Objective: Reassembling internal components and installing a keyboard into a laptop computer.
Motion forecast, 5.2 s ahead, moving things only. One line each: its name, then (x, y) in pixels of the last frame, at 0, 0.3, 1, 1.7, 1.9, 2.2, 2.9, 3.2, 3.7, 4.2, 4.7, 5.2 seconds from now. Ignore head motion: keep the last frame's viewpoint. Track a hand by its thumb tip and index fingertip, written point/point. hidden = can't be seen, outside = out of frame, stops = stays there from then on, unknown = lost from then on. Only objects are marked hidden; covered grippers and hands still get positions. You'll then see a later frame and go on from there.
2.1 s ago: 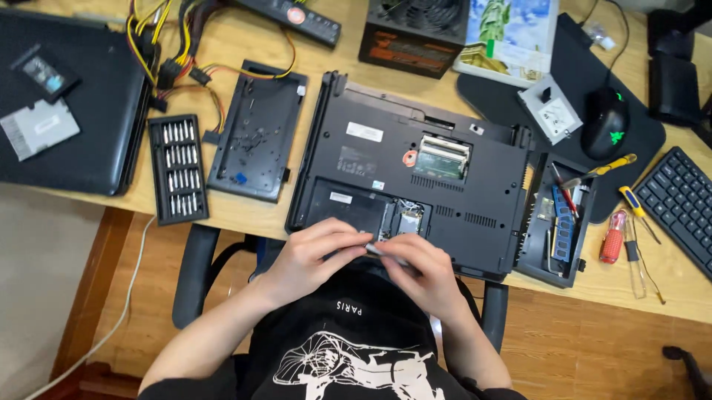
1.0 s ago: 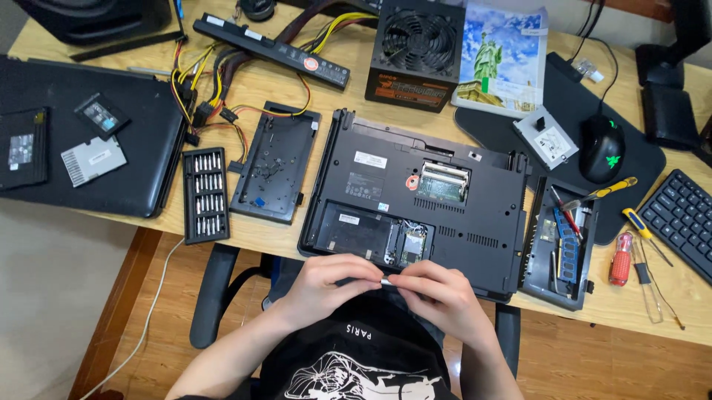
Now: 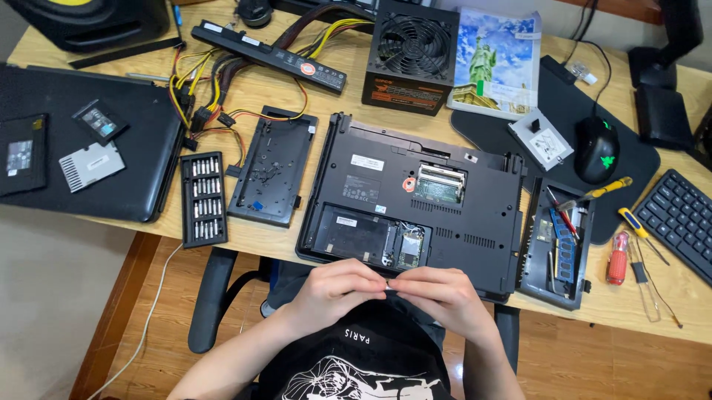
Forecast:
silver precision screwdriver: (388, 286) (400, 274) (414, 277) (452, 272) (452, 274) (444, 265) (437, 268) (465, 266) (445, 269) (439, 266) (426, 264) (423, 263)
tiny screw: hidden hidden hidden hidden hidden hidden hidden hidden (397, 245) (399, 243) (391, 238) (387, 234)
left hand: (378, 295)/(379, 286) (363, 282)/(365, 272) (369, 271)/(368, 268) (228, 234)/(223, 228) (237, 237)/(232, 224) (295, 226)/(290, 216) (280, 212)/(276, 207) (339, 226)/(334, 225) (389, 238)/(398, 245) (397, 243)/(396, 238) (387, 234)/(392, 234) (380, 236)/(391, 232)
right hand: (401, 292)/(396, 279) (406, 285)/(405, 263) (426, 280)/(431, 270) (469, 260)/(469, 266) (467, 263)/(467, 268) (460, 262)/(458, 263) (449, 267)/(450, 264) (477, 265)/(479, 264) (456, 270)/(462, 266) (443, 268)/(455, 264) (427, 267)/(438, 259) (427, 266)/(438, 259)

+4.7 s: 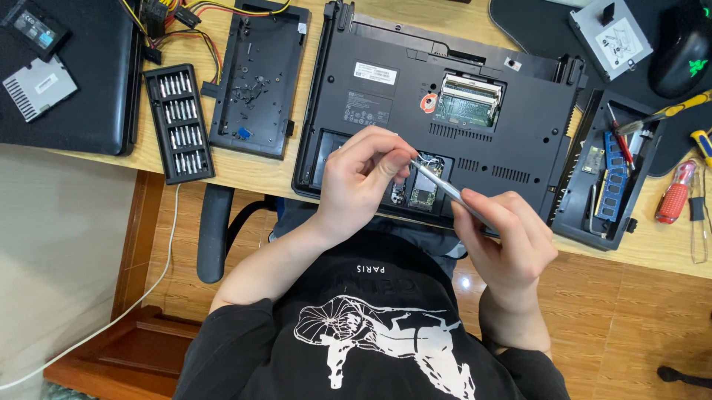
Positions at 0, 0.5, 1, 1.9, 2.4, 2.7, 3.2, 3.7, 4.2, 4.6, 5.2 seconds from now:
silver precision screwdriver: (456, 194) (452, 194) (457, 207) (456, 203) (459, 208) (472, 209) (474, 211) (470, 218) (469, 217) (473, 214) (506, 181)
tiny screw: (412, 160) (406, 156) (411, 176) (409, 174) (410, 181) (413, 199) (416, 203) (413, 210) (417, 208) (416, 205) (455, 177)
left hand: (407, 156)/(413, 153) (398, 159)/(412, 152) (400, 173)/(410, 165) (400, 173)/(410, 160) (402, 183)/(406, 172) (412, 203)/(409, 185) (415, 212)/(413, 193) (414, 217)/(412, 201) (414, 212)/(415, 199) (418, 213)/(420, 194) (425, 221)/(428, 189)
right hand: (457, 196)/(474, 191) (457, 197)/(474, 191) (460, 208)/(478, 200) (464, 208)/(480, 201) (468, 211)/(485, 203) (474, 210)/(490, 200) (476, 212)/(491, 201) (471, 217)/(489, 205) (472, 225)/(491, 202) (471, 218)/(491, 200) (513, 191)/(512, 177)

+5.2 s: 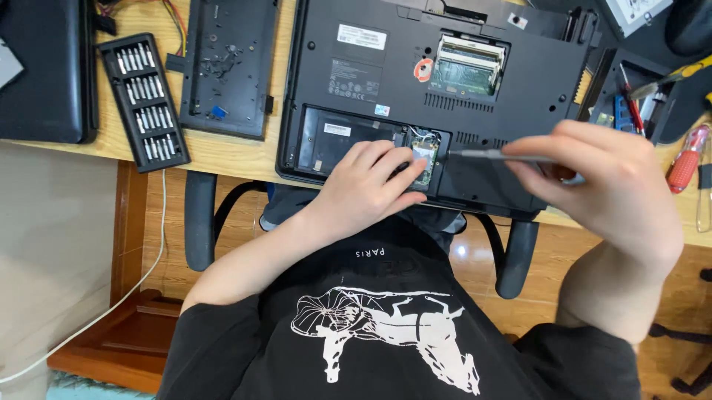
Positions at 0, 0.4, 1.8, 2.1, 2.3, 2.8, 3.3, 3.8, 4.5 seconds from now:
silver precision screwdriver: (506, 156) (494, 142) (489, 144) (491, 143) (494, 142) (494, 137) (497, 144) (499, 155) (495, 166)
tiny screw: (449, 153) (442, 147) (440, 150) (439, 150) (441, 149) (438, 143) (439, 150) (439, 161) (432, 172)
left hand: (419, 202)/(421, 167) (421, 203)/(425, 164) (423, 204)/(426, 165) (423, 204)/(427, 166) (423, 204)/(427, 166) (422, 203)/(425, 165) (419, 186)/(429, 161) (418, 186)/(428, 162) (426, 180)/(426, 167)
right hand: (513, 167)/(513, 152) (496, 155)/(490, 138) (491, 157)/(485, 142) (492, 157)/(486, 141) (496, 154)/(489, 138) (501, 145)/(500, 130) (501, 153)/(500, 138) (507, 161)/(506, 146) (507, 174)/(505, 157)

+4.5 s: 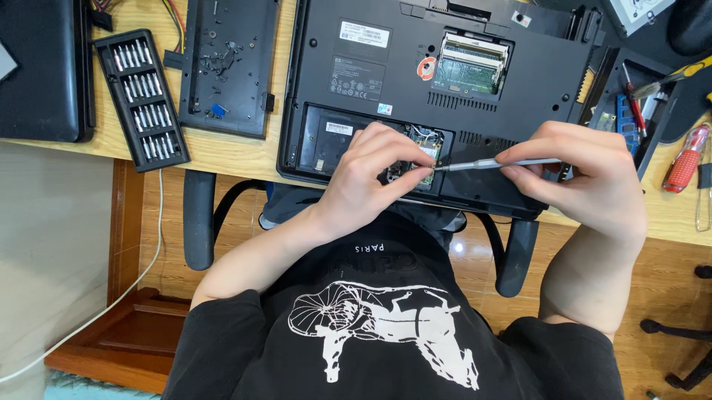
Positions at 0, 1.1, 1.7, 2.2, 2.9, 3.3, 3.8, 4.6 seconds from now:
silver precision screwdriver: (496, 163) (489, 176) (489, 196) (491, 205) (490, 144) (476, 138) (474, 139) (434, 134)
tiny screw: (433, 169) (428, 171) (427, 190) (428, 199) (434, 146) (425, 140) (425, 140) hidden
left hand: (426, 177)/(427, 164) (421, 174)/(423, 164) (427, 194)/(422, 179) (429, 205)/(427, 187) (421, 184)/(421, 152) stops
right hand: (508, 172)/(507, 155) (495, 183)/(501, 166) (491, 200)/(509, 184) (493, 210)/(512, 193) (489, 152)/(489, 138) (474, 146)/(474, 131) (473, 145)/(473, 132) (448, 140)/(466, 122)

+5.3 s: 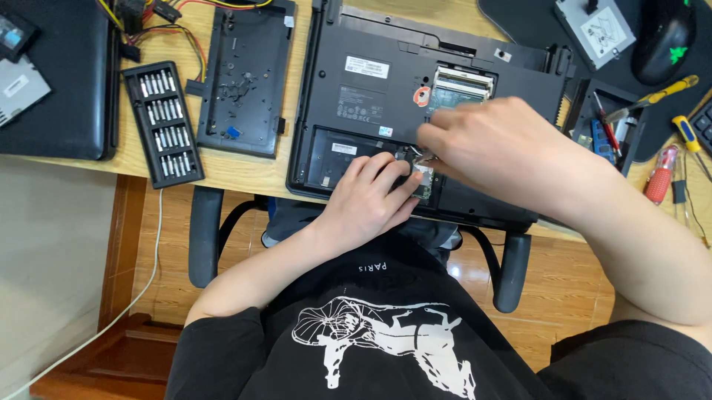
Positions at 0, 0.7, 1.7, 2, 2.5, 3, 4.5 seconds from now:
silver precision screwdriver: (426, 158) (481, 154) (505, 149) (506, 150) (505, 149) (500, 149) (474, 181)
left hand: (412, 201)/(417, 173) (371, 183)/(370, 154) (255, 56)/(250, 57) (252, 47)/(246, 41) (252, 99)/(246, 98) (244, 100)/(237, 94) (318, 144)/(330, 147)
right hand: (428, 162)/(448, 143) (495, 169)/(488, 146) (524, 148)/(518, 145) (523, 148)/(516, 143) (518, 145)/(513, 141) (519, 150)/(512, 144) (481, 175)/(481, 172)

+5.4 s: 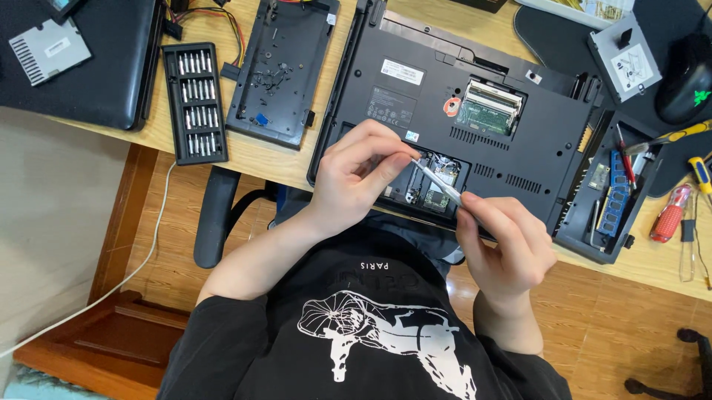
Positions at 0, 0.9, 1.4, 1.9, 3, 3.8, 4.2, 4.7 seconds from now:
silver precision screwdriver: (454, 194) (466, 212) (470, 226) (475, 225) (500, 197) (490, 203) (496, 208) (492, 214)
tiny screw: (412, 159) (415, 189) (417, 210) (419, 211) (454, 181) (444, 190) (448, 194) (443, 201)
left hand: (406, 162)/(413, 156) (410, 193)/(414, 177) (412, 218)/(417, 201) (416, 220)/(421, 200) (429, 213)/(443, 186) (438, 201)/(440, 184) (437, 201)/(446, 188) (434, 208)/(443, 195)
right hand: (465, 200)/(476, 195) (468, 214)/(486, 201) (476, 221)/(487, 212) (481, 223)/(491, 214) (506, 199)/(508, 188) (496, 205)/(498, 192) (503, 210)/(507, 197) (498, 219)/(507, 205)

